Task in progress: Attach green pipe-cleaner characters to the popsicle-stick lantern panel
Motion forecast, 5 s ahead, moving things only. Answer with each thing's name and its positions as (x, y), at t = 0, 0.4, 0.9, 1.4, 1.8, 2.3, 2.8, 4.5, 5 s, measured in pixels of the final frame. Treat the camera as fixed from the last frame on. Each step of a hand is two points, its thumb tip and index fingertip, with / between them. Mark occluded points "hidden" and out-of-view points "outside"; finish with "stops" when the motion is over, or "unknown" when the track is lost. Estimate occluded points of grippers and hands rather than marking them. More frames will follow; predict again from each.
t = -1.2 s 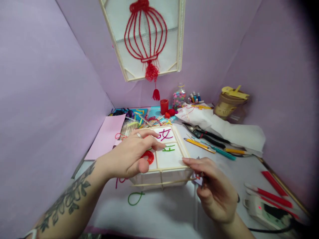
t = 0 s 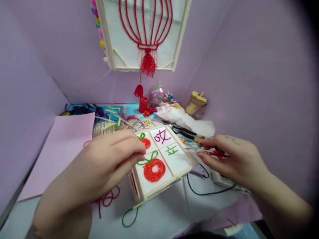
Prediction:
orange thread snips: (209, 152) (190, 143) (187, 143) (187, 143) (188, 143) (187, 142) (186, 142) (232, 126) (249, 163)
left hand: (139, 151)/(143, 156) (152, 193)/(152, 204) (151, 186)/(152, 200) (147, 191)/(150, 200) (145, 191)/(150, 200) (144, 192)/(149, 200) (146, 193)/(148, 201) (146, 192)/(148, 202) (157, 219)/(161, 208)
right hand: (199, 151)/(201, 148) (191, 144)/(195, 143) (188, 143)/(191, 143) (188, 142)/(192, 142) (188, 141)/(192, 142) (186, 141)/(192, 142) (186, 140)/(196, 142) (209, 134)/(216, 141) unknown

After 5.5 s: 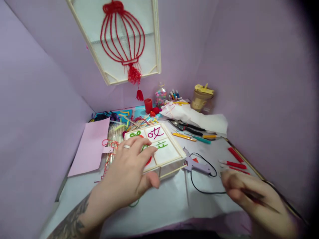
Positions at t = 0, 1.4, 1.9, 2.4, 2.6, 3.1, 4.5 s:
orange thread snips: (253, 195) (212, 166) (213, 166) (202, 149) (211, 150) (199, 155) (201, 159)
left hand: (164, 184)/(156, 151) (179, 167)/(161, 151) (159, 167)/(148, 150) (116, 184)/(117, 188) (120, 184)/(120, 188) (122, 188)/(123, 191) (123, 211)/(125, 218)
right hand: (228, 189)/(239, 200) (201, 165)/(205, 175) (201, 163)/(201, 172) (202, 153)/(200, 147) (206, 152)/(206, 146) (198, 150)/(198, 147) (168, 226)/(150, 220)

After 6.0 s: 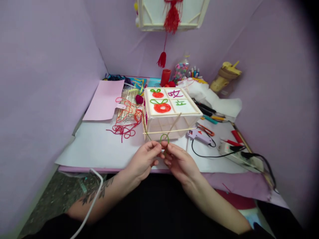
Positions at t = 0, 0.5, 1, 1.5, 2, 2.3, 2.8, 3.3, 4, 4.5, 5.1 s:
orange thread snips: (205, 129) (205, 129) (205, 129) (205, 129) (205, 129) (205, 129) (205, 129) (205, 129) (201, 128) (197, 136) (184, 159)
long green yarn strand: (159, 139) (165, 140) (165, 138) (168, 146) (147, 137) (167, 149) (166, 142) (167, 140) (164, 142) (165, 140) (163, 142)
left hand: (166, 146)/(161, 149) (172, 147)/(167, 150) (177, 147)/(172, 152) (173, 150)/(169, 154) (169, 152)/(168, 155) (174, 149)/(171, 154) (176, 143)/(173, 153) (173, 143)/(169, 151) (169, 145)/(167, 152) (169, 143)/(167, 151) (165, 142)/(168, 143)
right hand: (167, 145)/(162, 144) (172, 143)/(167, 141) (173, 140)/(168, 141) (181, 150)/(181, 141) (172, 151)/(164, 144) (182, 142)/(180, 144) (171, 140)/(169, 143) (209, 124)/(207, 126) (199, 126)/(201, 126) unknown

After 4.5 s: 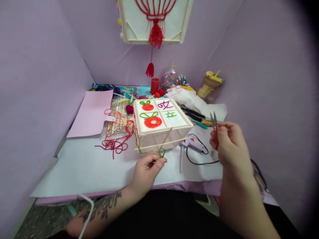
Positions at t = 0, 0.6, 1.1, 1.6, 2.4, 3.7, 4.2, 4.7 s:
orange thread snips: (190, 145) (181, 180) (178, 179) (186, 156) (168, 161) (193, 101) hidden hidden
long green yarn strand: (159, 153) (157, 155) (159, 159) (159, 154) (145, 163) (122, 153) stops
short green yarn piece: hidden hidden hidden hidden (145, 151) hidden hidden (136, 85)
left hand: (164, 159)/(162, 168) (159, 158)/(162, 159) (159, 161)/(163, 160) (160, 159)/(161, 162) (140, 154)/(144, 156) unknown

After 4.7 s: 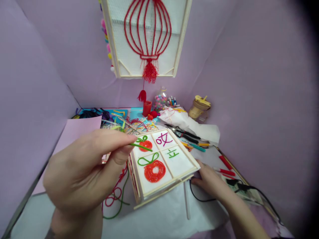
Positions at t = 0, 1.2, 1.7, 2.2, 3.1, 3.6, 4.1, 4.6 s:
lilac hot glue gun: (197, 175) (203, 152) (199, 152) (199, 153) (199, 154) (201, 155) (203, 155) (205, 154)
short green yarn piece: (141, 147) (158, 140) (158, 142) stops
left hand: (128, 146)/(137, 139) (149, 143)/(154, 140) (152, 145)/(155, 143) stops
right hand: (194, 179)/(190, 164) (198, 166)/(189, 160) (195, 165)/(185, 160) unknown

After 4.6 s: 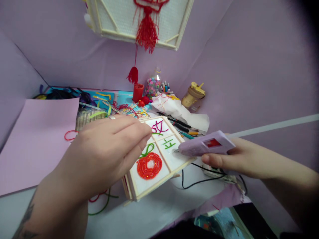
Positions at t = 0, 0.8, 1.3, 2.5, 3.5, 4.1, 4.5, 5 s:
lilac hot glue gun: (207, 145) (209, 143) (207, 141) (202, 140) (197, 141) (200, 142) stops
left hand: (145, 136)/(149, 134) (145, 136)/(148, 134) (144, 136)/(148, 134) (146, 136)/(147, 137) (144, 135)/(145, 143) (146, 138)/(146, 144) stops
right hand: (202, 163)/(189, 155) (202, 159)/(192, 154) (201, 157)/(188, 149) (196, 156)/(180, 143) (191, 159)/(172, 145) (193, 161)/(175, 145) (195, 165)/(178, 148) (194, 161)/(177, 148)

